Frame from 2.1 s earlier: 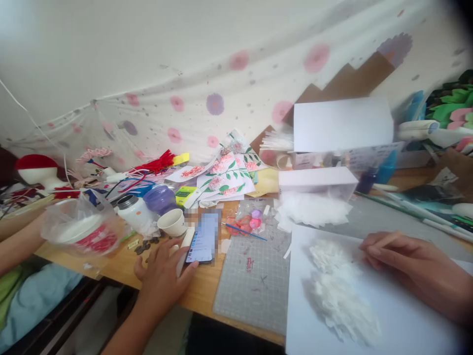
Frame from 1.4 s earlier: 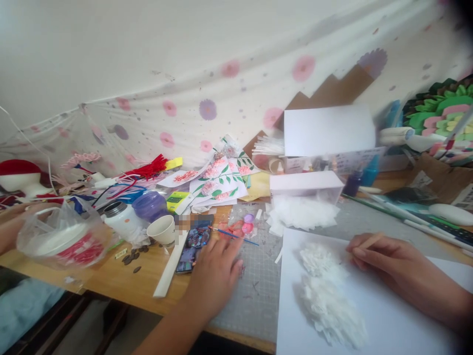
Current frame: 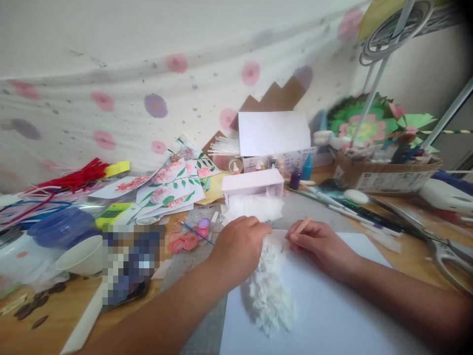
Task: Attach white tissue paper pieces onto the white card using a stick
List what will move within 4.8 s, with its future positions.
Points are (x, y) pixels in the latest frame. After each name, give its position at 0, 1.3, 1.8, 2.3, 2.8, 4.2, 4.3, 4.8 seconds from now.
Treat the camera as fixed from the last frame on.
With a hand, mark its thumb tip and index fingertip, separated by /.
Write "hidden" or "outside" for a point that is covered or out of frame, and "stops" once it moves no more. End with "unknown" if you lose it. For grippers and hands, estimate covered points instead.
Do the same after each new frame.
wooden pointed stick: (297, 232) hidden (326, 336) (369, 296) (286, 225) (286, 237) (281, 237) (282, 248)
white tissue paper piece: hidden hidden hidden hidden hidden (261, 223) (263, 228) (267, 238)
left hand: (257, 237)/(269, 238) (241, 223)/(247, 225) (241, 224)/(245, 228) (241, 225)/(247, 228) (245, 229)/(254, 229) (255, 220)/(254, 224) (258, 224)/(256, 226) (263, 233)/(261, 234)

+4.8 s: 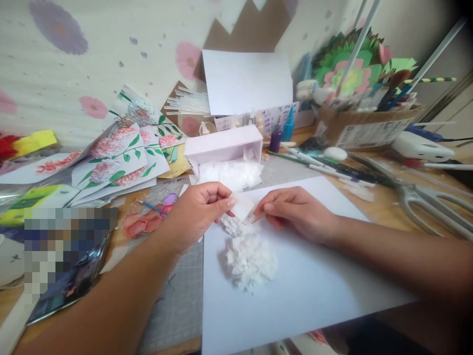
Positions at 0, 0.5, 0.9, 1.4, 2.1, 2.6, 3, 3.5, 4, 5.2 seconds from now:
wooden pointed stick: (259, 215) (261, 205) (263, 211) (261, 206) (262, 207) (270, 197) (266, 202) (258, 209) (258, 212) (255, 217)
white tissue paper piece: (241, 206) (246, 216) (244, 212) (252, 221) (246, 211) (249, 204) (252, 200) (250, 205) (238, 212) (243, 214)
left hand: (236, 201)/(234, 203) (239, 233)/(244, 237) (236, 235)/(239, 237) (242, 232)/(242, 238) (236, 230)/(241, 231) (245, 213)/(244, 219) (246, 212)/(246, 217) (248, 212)/(247, 217) (233, 201)/(238, 202) (238, 217)/(243, 207)
right hand: (262, 207)/(257, 219) (267, 193)/(259, 210) (261, 197)/(257, 216) (259, 193)/(256, 209) (258, 201)/(258, 211) (258, 199)/(258, 211) (266, 197)/(268, 212) (258, 207)/(256, 214) (251, 215)/(250, 223) (256, 207)/(259, 221)

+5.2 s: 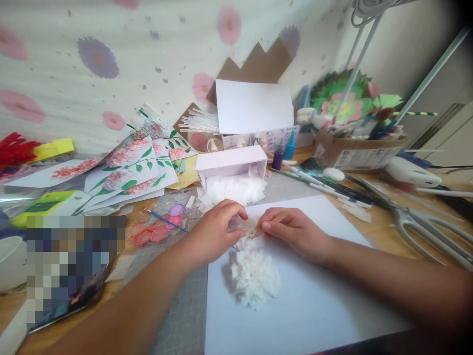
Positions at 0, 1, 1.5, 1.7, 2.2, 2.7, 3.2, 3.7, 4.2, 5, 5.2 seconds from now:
wooden pointed stick: (260, 232) (256, 234) (258, 230) (259, 230) (261, 229) (262, 225) (261, 226) (262, 226) (259, 235) (265, 224) (266, 222)
white tissue paper piece: hidden hidden hidden hidden hidden (235, 196) (223, 198) (252, 227) (249, 232) (242, 227) (244, 226)
left hand: (243, 230)/(248, 221) (243, 235)/(249, 222) (237, 223)/(240, 213) (221, 207)/(226, 203) (223, 207)/(228, 200) (233, 203)/(237, 189) (232, 198)/(233, 199) (244, 239)/(246, 244) (245, 241)/(245, 241) (234, 215)/(234, 220) (230, 211)/(233, 214)
right hand: (261, 223)/(264, 236) (259, 227)/(261, 237) (260, 222)/(269, 239) (261, 220)/(270, 236) (262, 217)/(271, 236) (262, 218)/(271, 233) (264, 218)/(269, 235) (266, 215)/(267, 231) (264, 230)/(259, 242) (256, 224)/(257, 238) (267, 209)/(263, 224)

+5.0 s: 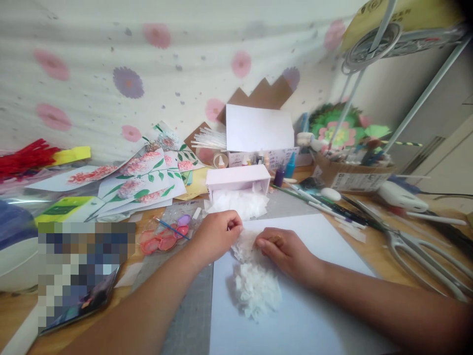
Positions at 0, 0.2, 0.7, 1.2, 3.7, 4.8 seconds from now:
wooden pointed stick: (268, 237) (269, 235) (260, 246) (253, 249) (346, 292) (317, 243)
left hand: (239, 227)/(239, 232) (235, 223)/(238, 226) (240, 229)/(243, 230) (238, 230)/(242, 233) (227, 222)/(233, 225) (231, 217)/(238, 219)
right hand: (260, 237)/(260, 250) (270, 223)/(266, 237) (264, 235)/(261, 250) (261, 242)/(257, 252) (359, 350)/(330, 296) (330, 191)/(325, 187)

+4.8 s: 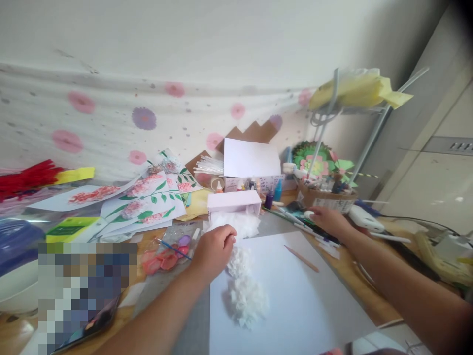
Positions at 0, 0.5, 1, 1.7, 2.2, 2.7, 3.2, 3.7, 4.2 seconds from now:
black clay in plastic wrap: (295, 207) (290, 209) (279, 214) (259, 250) (261, 259) stops
left hand: (230, 236)/(235, 238) (230, 240)/(239, 242) (252, 246)/(246, 224) (259, 263)/(256, 250) (265, 271)/(263, 259) (266, 269)/(265, 267) (266, 268)/(264, 267) (267, 266)/(265, 265) (267, 263)/(263, 264)
right hand: (312, 214)/(308, 210) (295, 206)/(294, 207) (294, 207)/(288, 205) (272, 246)/(268, 244) (280, 252)/(267, 256) (279, 269)/(264, 253) (276, 268)/(270, 262) (271, 267)/(266, 261) (273, 261)/(270, 262)

